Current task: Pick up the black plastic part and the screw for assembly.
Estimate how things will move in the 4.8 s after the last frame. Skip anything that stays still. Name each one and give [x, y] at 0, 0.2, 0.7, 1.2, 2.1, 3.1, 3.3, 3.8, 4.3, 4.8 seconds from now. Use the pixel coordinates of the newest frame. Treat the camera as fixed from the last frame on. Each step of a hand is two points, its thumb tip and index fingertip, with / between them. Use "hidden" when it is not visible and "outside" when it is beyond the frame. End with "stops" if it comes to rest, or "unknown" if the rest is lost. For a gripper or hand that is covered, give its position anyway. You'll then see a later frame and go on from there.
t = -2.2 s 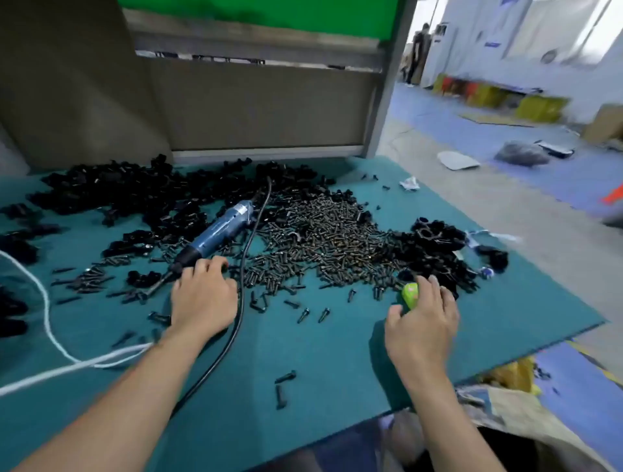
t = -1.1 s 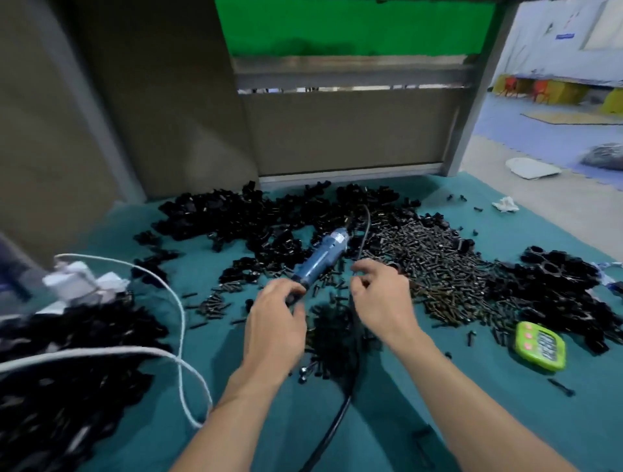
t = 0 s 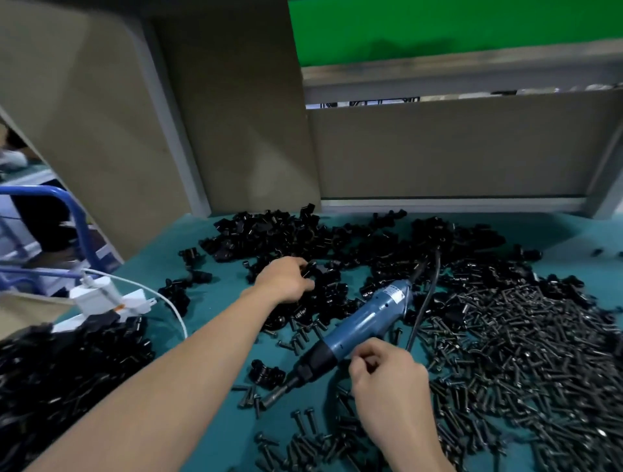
black plastic bracket: hidden [286, 249] [279, 377] [324, 363] [246, 315] [240, 320] [236, 320] [237, 320] [252, 341] [267, 347]
small black plastic clamp cap: hidden hidden hidden hidden hidden hidden hidden [288, 343] [293, 333] [268, 330]
left hand: [314, 279]/[305, 260] [293, 251]/[290, 244] [282, 335]/[310, 339] [308, 350]/[315, 331] [243, 321]/[247, 305] [250, 322]/[251, 311] [245, 321]/[247, 310] [248, 323]/[249, 311] [265, 348]/[275, 333] [265, 371]/[290, 349]
right hand: [355, 353]/[348, 364] [357, 354]/[346, 364] [304, 382]/[275, 339] [312, 377]/[323, 356] [318, 326]/[300, 322] [309, 317]/[297, 318] [265, 355]/[277, 346] [291, 341]/[274, 343] [294, 338]/[287, 322] [271, 337]/[269, 324]

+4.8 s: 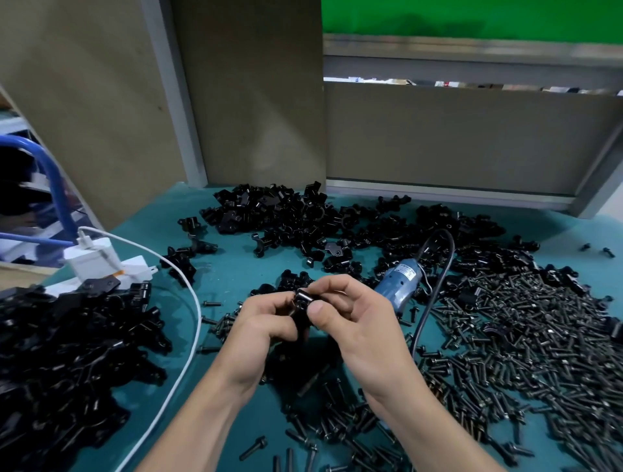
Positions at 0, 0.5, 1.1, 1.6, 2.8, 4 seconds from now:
black plastic bracket: [298, 317] [298, 313] [306, 318] [305, 314] [306, 302] [306, 308]
small black plastic clamp cap: [305, 300] [301, 304] [311, 301] [312, 306] [319, 299] [313, 300]
left hand: [298, 341]/[320, 321] [298, 350]/[334, 296] [307, 306]/[335, 283] [296, 291]/[323, 295] [309, 287]/[320, 305] [307, 304]/[304, 288]
right hand: [307, 307]/[307, 294] [306, 315]/[298, 301] [315, 306]/[307, 298] [310, 317]/[314, 294] [311, 321]/[333, 315] [335, 385]/[333, 380]

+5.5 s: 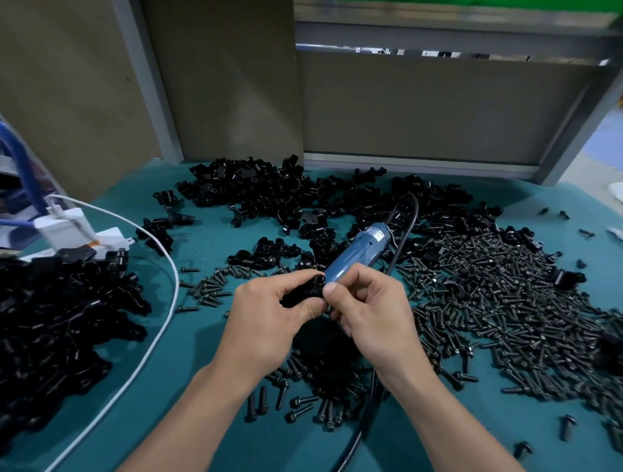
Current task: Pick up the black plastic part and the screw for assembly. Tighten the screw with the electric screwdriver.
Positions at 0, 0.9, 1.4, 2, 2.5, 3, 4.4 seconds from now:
black plastic bracket: [302, 292] [306, 296] [304, 295] [308, 296] [308, 296] [307, 296] [230, 259]
small black plastic clamp cap: [316, 284] [320, 285] [317, 284] [320, 286] [321, 287] [320, 286] [228, 250]
dark metal screw: [324, 287] [327, 287] [327, 288] [327, 285] [328, 290] [327, 285] [238, 250]
left hand: [324, 300]/[332, 277] [327, 313]/[331, 278] [328, 311]/[331, 282] [326, 309]/[339, 279] [323, 306]/[341, 279] [323, 307]/[339, 277] [254, 249]/[248, 247]

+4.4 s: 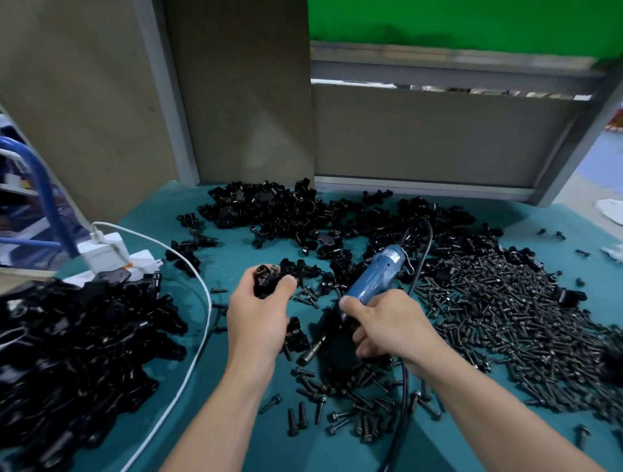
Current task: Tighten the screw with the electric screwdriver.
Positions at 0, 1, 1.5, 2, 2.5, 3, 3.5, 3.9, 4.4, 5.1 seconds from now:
blue electric screwdriver: [365, 289] [400, 258] [444, 238] [452, 243] [451, 242] [449, 246] [436, 248] [432, 254] [450, 237] [408, 261]
black plastic bracket: [267, 281] [285, 291] [305, 296] [323, 307] [328, 313] [325, 313] [317, 312] [319, 314] [325, 312] [265, 287]
small black plastic clamp cap: [265, 273] [286, 284] [306, 288] [325, 296] [330, 303] [326, 303] [319, 303] [319, 306] [326, 306] [268, 281]
dark metal screw: [274, 273] [293, 283] [319, 292] [335, 300] [339, 305] [334, 307] [327, 307] [326, 312] [328, 308] hidden
left hand: [287, 272]/[284, 270] [303, 287]/[300, 294] [323, 295]/[320, 296] [343, 307]/[335, 306] [347, 316]/[343, 311] [345, 316]/[340, 312] [334, 318]/[335, 308] [335, 326]/[332, 317] [346, 327]/[341, 325] [286, 281]/[286, 286]
right hand: [341, 297]/[350, 320] [370, 288]/[376, 269] [399, 240]/[412, 231] [412, 233]/[426, 229] [410, 234]/[424, 230] [406, 238]/[422, 234] [399, 242]/[415, 238] [398, 242]/[414, 237] [404, 237]/[418, 217] [391, 275]/[393, 262]

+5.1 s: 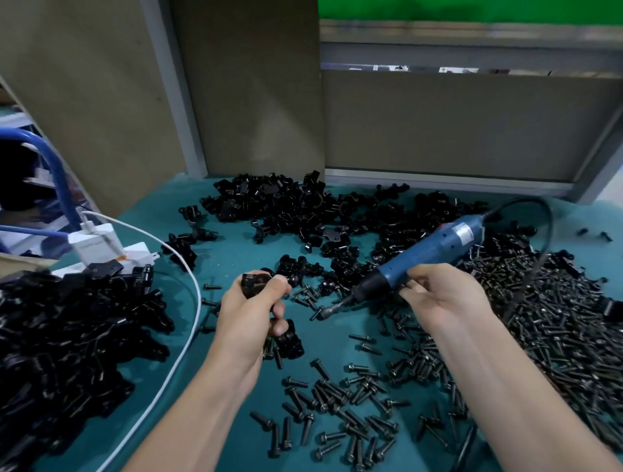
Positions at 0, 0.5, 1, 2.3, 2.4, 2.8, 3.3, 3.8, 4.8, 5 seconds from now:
blue electric screwdriver: [414, 261] [383, 264] stops
black plastic bracket: [256, 285] [264, 288] [285, 293] [305, 293] [302, 292] [311, 298] [312, 301] [313, 303] [316, 303] [310, 298]
small black plastic clamp cap: [260, 279] [267, 282] [287, 287] [305, 283] [302, 283] [309, 288] [313, 291] [315, 294] [314, 293] [309, 288]
dark metal screw: hidden hidden [345, 301] [326, 286] [324, 287] [333, 294] [331, 295] [334, 298] [333, 296] [330, 293]
left hand: [280, 280]/[279, 284] [286, 282]/[281, 282] [308, 296]/[298, 290] [334, 302]/[330, 290] [330, 303]/[327, 290] [333, 313]/[329, 295] [331, 319]/[328, 299] [332, 323]/[330, 302] [335, 318]/[331, 303] [334, 311]/[327, 296]
right hand: [400, 276]/[403, 262] [393, 278]/[379, 285] [356, 298]/[351, 308] [325, 281]/[331, 287] [326, 280]/[337, 290] [335, 281]/[343, 306] [332, 282]/[348, 308] [335, 288]/[348, 315] [331, 284]/[346, 314] [334, 292]/[335, 302]

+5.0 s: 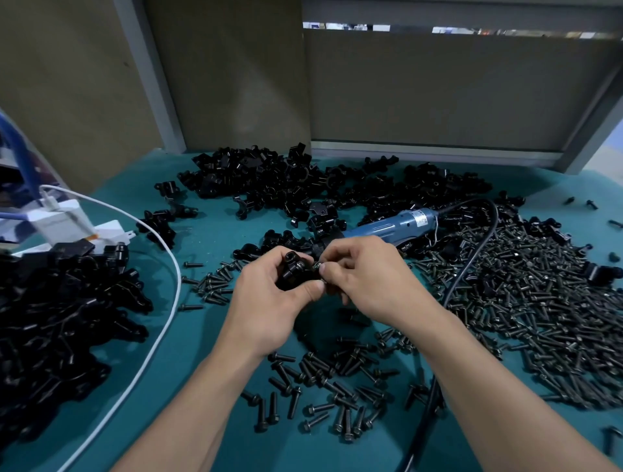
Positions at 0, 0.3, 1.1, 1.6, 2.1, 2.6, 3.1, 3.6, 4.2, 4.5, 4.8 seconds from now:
blue electric screwdriver: [371, 233] [371, 233] [371, 233] [371, 233] [371, 233] [339, 234] [402, 222] [496, 222] [512, 220] [506, 216] [488, 223]
black plastic bracket: [296, 272] [300, 274] [295, 274] [299, 280] [280, 271] [275, 271] [269, 259] [295, 280] stops
small black plastic clamp cap: [294, 262] [299, 264] [295, 264] [300, 271] [281, 263] [279, 265] [272, 252] [299, 271] stops
dark metal screw: [316, 267] [319, 270] [315, 269] [316, 271] [293, 264] [301, 271] [309, 277] [316, 283] stops
left hand: [321, 285]/[313, 269] [323, 291]/[318, 273] [320, 286]/[314, 272] [318, 288]/[310, 266] [304, 264]/[296, 268] [300, 274]/[287, 263] [292, 252]/[291, 263] [321, 295]/[315, 273] [320, 300]/[318, 291] [318, 299]/[315, 289] [316, 297]/[315, 290]
right hand: [321, 265]/[322, 275] [317, 261]/[330, 283] [315, 263]/[319, 277] [319, 260]/[322, 276] [384, 238]/[384, 248] [357, 224]/[365, 237] [401, 207]/[415, 204] [429, 203]/[441, 203] [426, 199]/[439, 197] [423, 198]/[436, 194] [421, 201]/[432, 197]

